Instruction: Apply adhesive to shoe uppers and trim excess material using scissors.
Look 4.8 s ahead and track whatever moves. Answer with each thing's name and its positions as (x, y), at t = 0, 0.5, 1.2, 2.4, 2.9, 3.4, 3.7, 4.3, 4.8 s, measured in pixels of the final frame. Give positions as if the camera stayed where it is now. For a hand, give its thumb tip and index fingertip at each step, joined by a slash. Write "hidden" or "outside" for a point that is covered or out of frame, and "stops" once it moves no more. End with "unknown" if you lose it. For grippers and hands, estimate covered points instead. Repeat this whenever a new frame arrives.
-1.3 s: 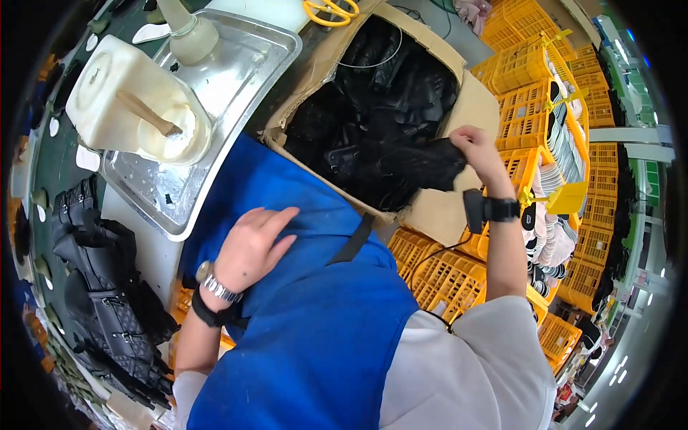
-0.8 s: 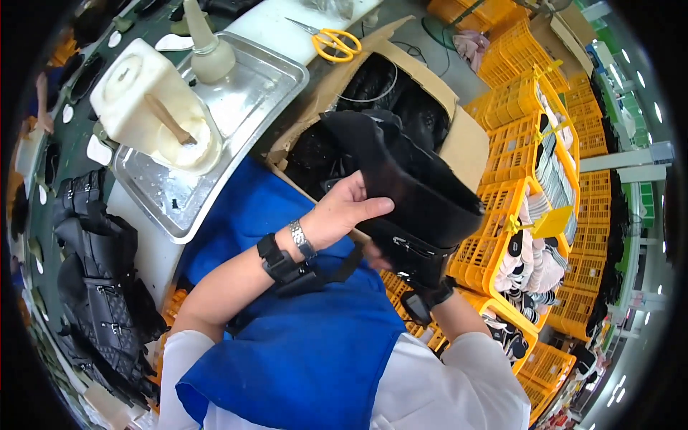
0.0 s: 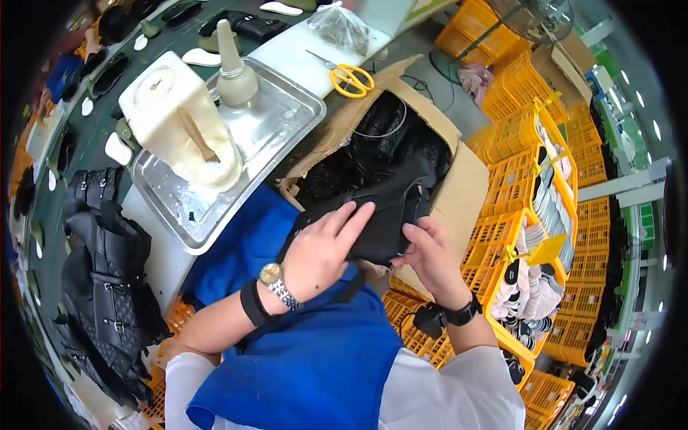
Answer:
black leather boot upper: (371, 215) (275, 260) (292, 228) (305, 250) stops
yellow-handled scissors: (342, 74) (340, 77) (483, 163) (379, 281) (378, 285) (376, 281) (377, 286) (374, 285) (378, 281)
left hand: (348, 254)/(364, 204) (259, 273)/(256, 246) (275, 234)/(266, 211) (285, 255)/(282, 229) stops
right hand: (409, 223)/(397, 220) (362, 84)/(352, 77) (465, 172)/(469, 141) (372, 301)/(365, 279) (367, 300)/(360, 282) (365, 297)/(359, 276) (364, 300)/(359, 276) (361, 297)/(358, 273) (366, 292)/(363, 270)

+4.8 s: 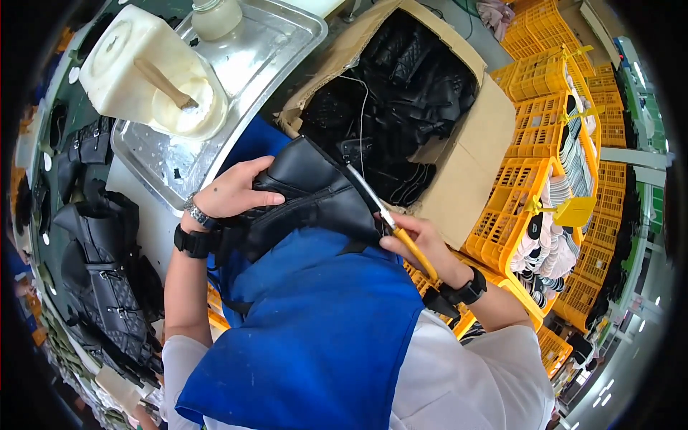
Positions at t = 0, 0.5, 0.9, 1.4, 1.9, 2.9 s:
black leather boot upper: (304, 197) (243, 195) hidden (74, 378) (113, 347) (92, 342)
yellow-handled scissors: (396, 229) (459, 131) outside outside outside outside
left hand: (281, 203)/(285, 173) (205, 238)/(193, 195) (74, 360)/(59, 365) (96, 384)/(79, 390) (108, 352)/(100, 358) (345, 174)/(342, 152)
right hand: (382, 242)/(378, 215) (458, 134)/(460, 114) outside outside outside (433, 148)/(431, 139)

